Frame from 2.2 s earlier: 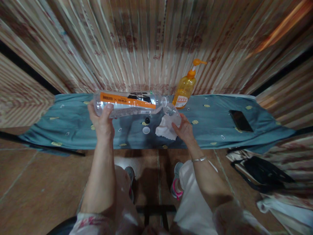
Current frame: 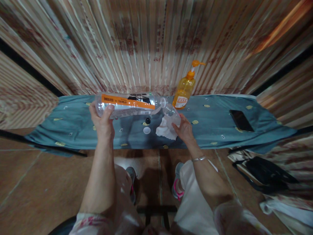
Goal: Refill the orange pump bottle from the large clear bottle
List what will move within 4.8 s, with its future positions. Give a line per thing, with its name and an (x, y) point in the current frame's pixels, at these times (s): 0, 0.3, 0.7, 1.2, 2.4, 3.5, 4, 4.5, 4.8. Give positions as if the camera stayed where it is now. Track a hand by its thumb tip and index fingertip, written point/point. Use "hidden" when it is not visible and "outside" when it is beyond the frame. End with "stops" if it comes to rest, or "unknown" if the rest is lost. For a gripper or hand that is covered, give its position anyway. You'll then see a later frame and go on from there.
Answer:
large clear bottle with orange label: (129, 105) (129, 105) (130, 105) (130, 105) (131, 105) (143, 108) (149, 110) (150, 111) (143, 109)
left hand: (112, 107)/(101, 102) (113, 106)/(101, 102) (114, 107)/(101, 102) (114, 106)/(101, 102) (114, 106)/(103, 102) (119, 109)/(123, 106) (136, 121)/(135, 114) (130, 117)/(135, 116) (127, 119)/(126, 113)

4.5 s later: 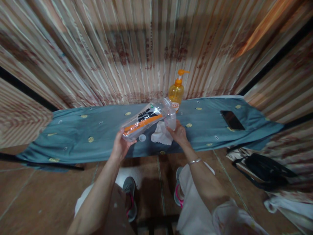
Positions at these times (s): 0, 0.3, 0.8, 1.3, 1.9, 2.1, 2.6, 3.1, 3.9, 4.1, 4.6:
large clear bottle with orange label: (144, 119) (137, 118) (133, 119) (131, 118) (128, 118) (127, 118) (124, 116) (124, 114) (126, 113) stops
left hand: (124, 127)/(129, 125) (121, 130)/(120, 123) (116, 129)/(114, 122) (115, 129)/(112, 122) (112, 129)/(105, 119) (109, 127)/(103, 120) (107, 124)/(101, 115) (106, 123)/(102, 116) (108, 120)/(102, 113) (107, 120)/(102, 112) (108, 121)/(104, 116)

